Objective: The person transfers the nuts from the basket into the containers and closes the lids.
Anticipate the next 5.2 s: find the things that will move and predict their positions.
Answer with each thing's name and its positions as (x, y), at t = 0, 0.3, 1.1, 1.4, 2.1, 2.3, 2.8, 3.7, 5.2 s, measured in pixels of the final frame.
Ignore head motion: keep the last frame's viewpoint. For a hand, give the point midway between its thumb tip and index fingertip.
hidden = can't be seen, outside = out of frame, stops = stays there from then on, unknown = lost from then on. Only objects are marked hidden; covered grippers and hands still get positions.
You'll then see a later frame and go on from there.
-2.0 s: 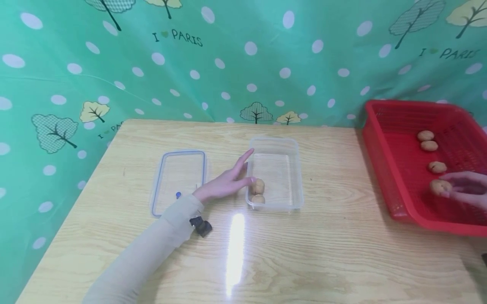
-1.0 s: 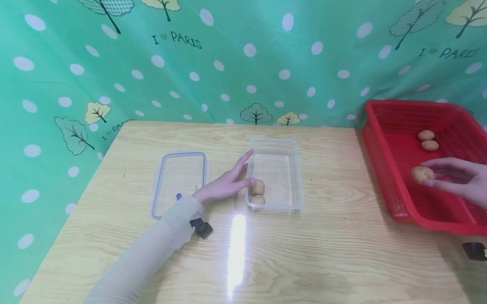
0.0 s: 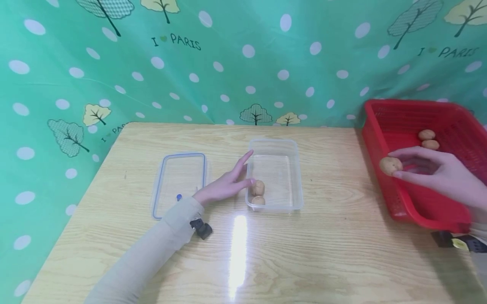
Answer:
round tan nut: (391, 165) (376, 164) (352, 162) (343, 164) (323, 165) (315, 169) (295, 178) (273, 196) (276, 201)
right hand: (394, 164) (380, 162) (356, 163) (346, 163) (325, 164) (316, 168) (294, 177) (272, 197) (295, 169)

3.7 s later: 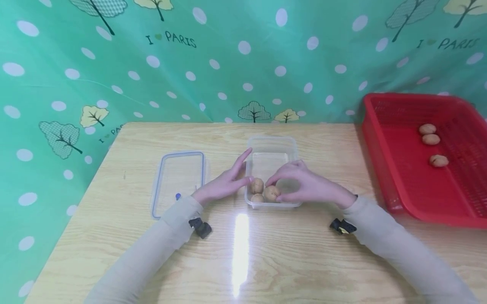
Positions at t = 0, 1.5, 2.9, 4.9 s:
right hand: (270, 195) (293, 166) (379, 155) unknown

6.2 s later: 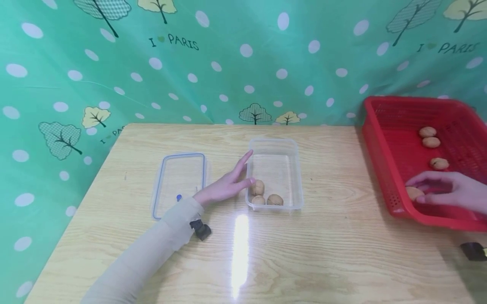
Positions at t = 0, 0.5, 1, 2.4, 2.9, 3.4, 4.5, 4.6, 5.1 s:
round tan nut: (414, 194) (420, 187) (403, 181) (323, 181) (301, 183) (285, 179) (268, 185) stops
right hand: (414, 195) (420, 185) (404, 180) (323, 182) (298, 182) (283, 180) (264, 186) stops

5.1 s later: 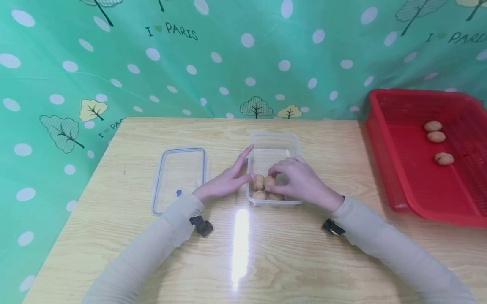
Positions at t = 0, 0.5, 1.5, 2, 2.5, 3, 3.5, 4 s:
right hand: (266, 185) (266, 186) (292, 156) (320, 146) (356, 131) (391, 118) (412, 111) (432, 110)

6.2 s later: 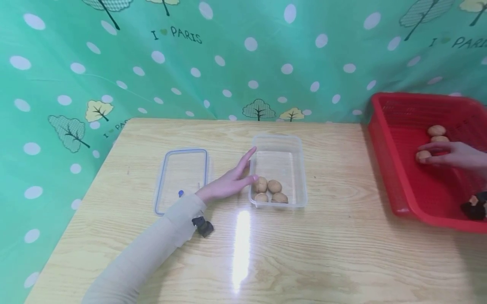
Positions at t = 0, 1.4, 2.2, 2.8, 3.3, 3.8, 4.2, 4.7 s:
round tan nut: (424, 156) (425, 131) (429, 127) (395, 133) (349, 152) (315, 172) (296, 179) (288, 186)
right hand: (421, 157) (423, 129) (426, 123) (395, 133) (347, 154) (312, 174) (293, 182) (286, 188)

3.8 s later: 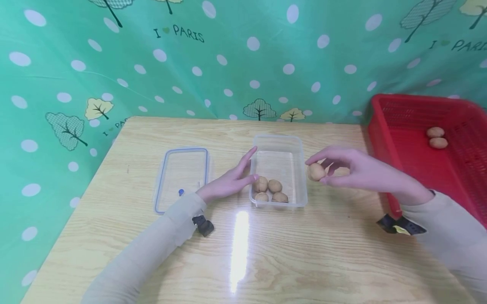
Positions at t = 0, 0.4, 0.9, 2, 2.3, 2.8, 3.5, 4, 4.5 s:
round tan nut: (317, 171) (298, 179) (289, 186) stops
right hand: (314, 173) (294, 181) (288, 188) (303, 168) (314, 161) (344, 145) (385, 130) (405, 126) (419, 122)

